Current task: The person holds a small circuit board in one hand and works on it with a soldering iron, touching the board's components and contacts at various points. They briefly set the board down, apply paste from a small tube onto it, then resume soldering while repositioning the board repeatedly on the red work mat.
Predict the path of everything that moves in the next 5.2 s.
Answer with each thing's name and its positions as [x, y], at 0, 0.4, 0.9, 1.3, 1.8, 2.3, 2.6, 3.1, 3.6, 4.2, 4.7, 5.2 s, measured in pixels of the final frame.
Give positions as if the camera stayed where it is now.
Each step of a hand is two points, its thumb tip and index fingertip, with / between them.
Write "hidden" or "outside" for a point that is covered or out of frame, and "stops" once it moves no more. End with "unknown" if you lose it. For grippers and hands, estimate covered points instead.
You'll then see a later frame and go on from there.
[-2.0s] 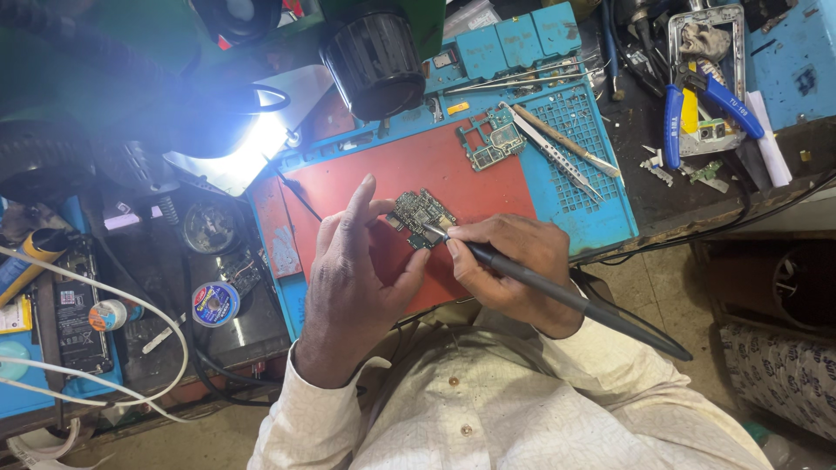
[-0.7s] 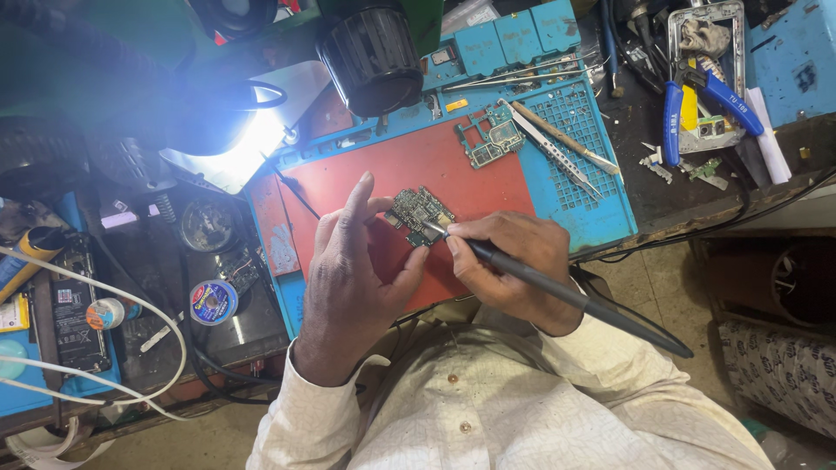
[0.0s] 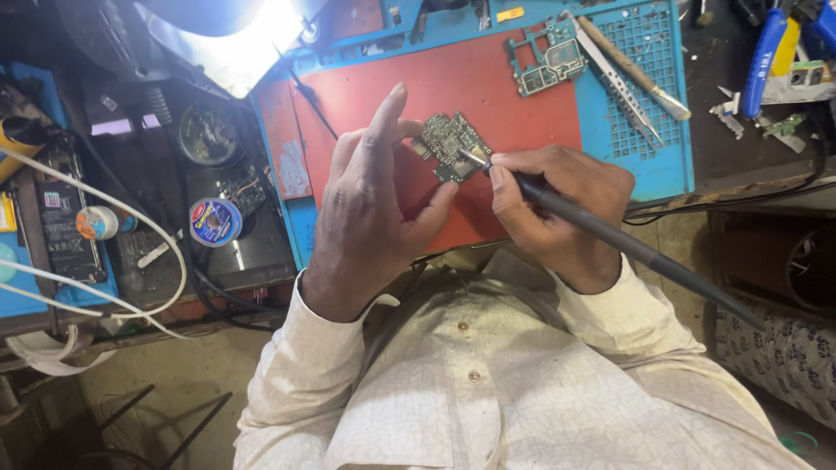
right hand: [496, 166]/[503, 158] [499, 164]/[507, 156] [490, 175]/[496, 161] [495, 170]/[500, 157] [494, 170]/[501, 157] [496, 169]/[504, 157] [484, 175]/[491, 161] [483, 175]/[490, 161] [483, 176]/[490, 160] [492, 167]/[499, 151] stops

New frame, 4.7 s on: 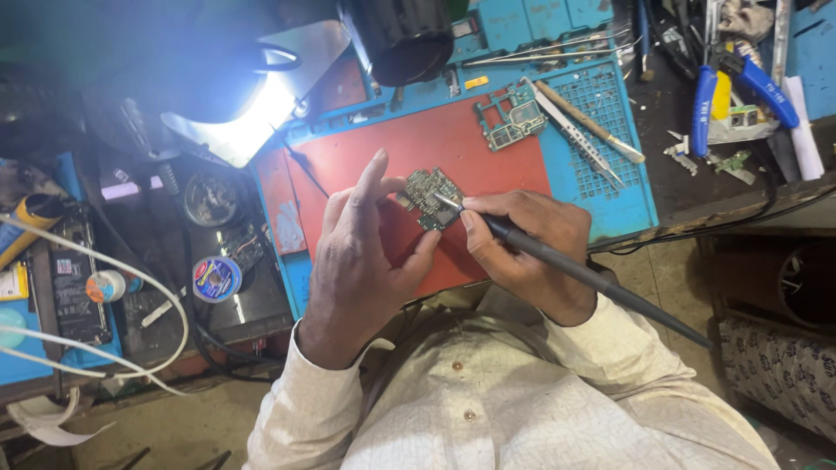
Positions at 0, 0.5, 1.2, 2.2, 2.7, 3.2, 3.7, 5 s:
black soldering iron: [568, 265] [566, 264] [558, 274] [591, 249] [589, 234] [626, 216] [606, 232] [572, 272]
left hand: [432, 238]/[377, 150] [432, 239]/[376, 151] [432, 239]/[378, 150] [441, 252]/[388, 166] [425, 244]/[396, 152] [430, 241]/[381, 152] [425, 241]/[366, 149] [418, 246]/[357, 147]
right hand: [468, 215]/[474, 200] [467, 214]/[473, 197] [459, 226]/[464, 208] [497, 199]/[496, 184] [497, 201]/[501, 175] [511, 199]/[506, 192] [486, 204]/[491, 190] [463, 220]/[471, 202]

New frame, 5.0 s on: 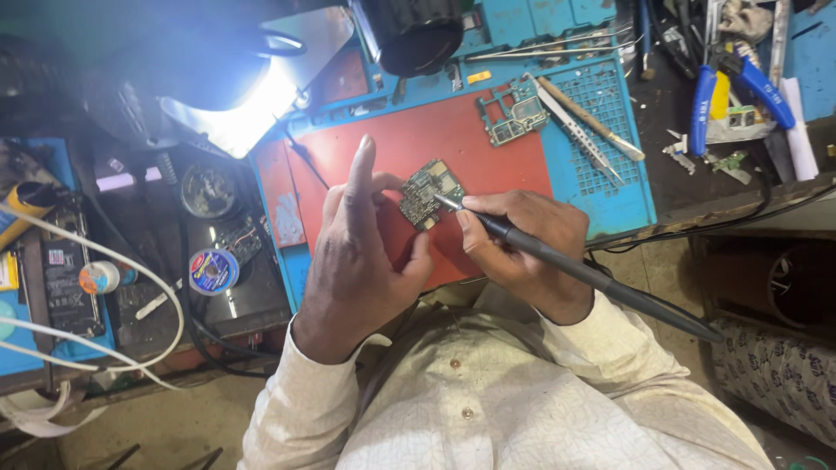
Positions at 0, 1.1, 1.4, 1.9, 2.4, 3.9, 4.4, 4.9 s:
black soldering iron: [572, 268] [578, 246] [577, 252] [564, 259] [566, 261] [565, 258] [566, 254] [579, 239]
left hand: [419, 240]/[360, 139] [432, 231]/[363, 137] stops
right hand: [464, 214]/[472, 197] [483, 206]/[488, 187] [484, 209]/[483, 194] [471, 217]/[471, 204] [471, 218]/[472, 206] [467, 215]/[470, 200] [469, 213]/[473, 195] [476, 207]/[484, 180]

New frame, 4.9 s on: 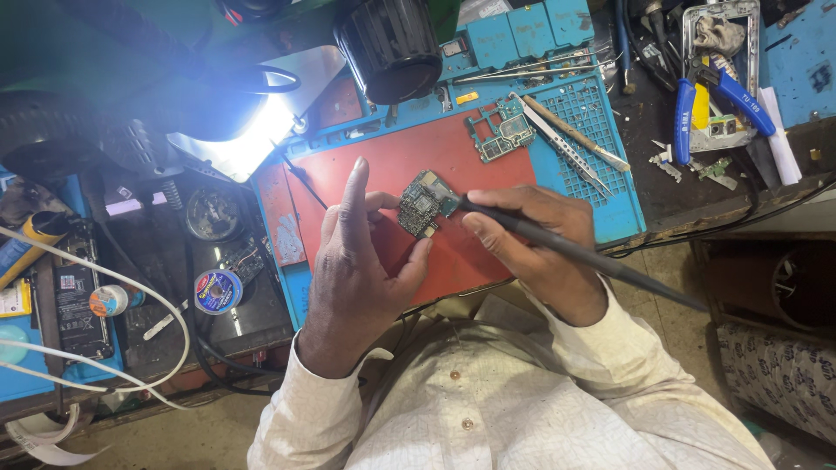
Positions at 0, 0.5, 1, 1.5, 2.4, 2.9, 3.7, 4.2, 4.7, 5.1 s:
black soldering iron: [568, 249] [600, 205] [590, 228] [586, 227] [589, 224] [586, 221] [589, 214] [576, 262] [568, 265] [566, 269]
left hand: [425, 245]/[358, 162] [409, 244]/[362, 159] [405, 245]/[353, 167] [404, 240]/[354, 166] [402, 238]/[360, 162] [402, 240]/[360, 161] [422, 243]/[359, 162] [433, 255]/[368, 160] stops
right hand: [468, 222]/[474, 195] [487, 201]/[486, 187] [477, 220]/[481, 207] [476, 217]/[477, 203] [478, 213]/[480, 202] [476, 211]/[478, 198] [492, 199]/[494, 193] [465, 224]/[469, 210] [461, 223]/[469, 213] [461, 229]/[464, 214]

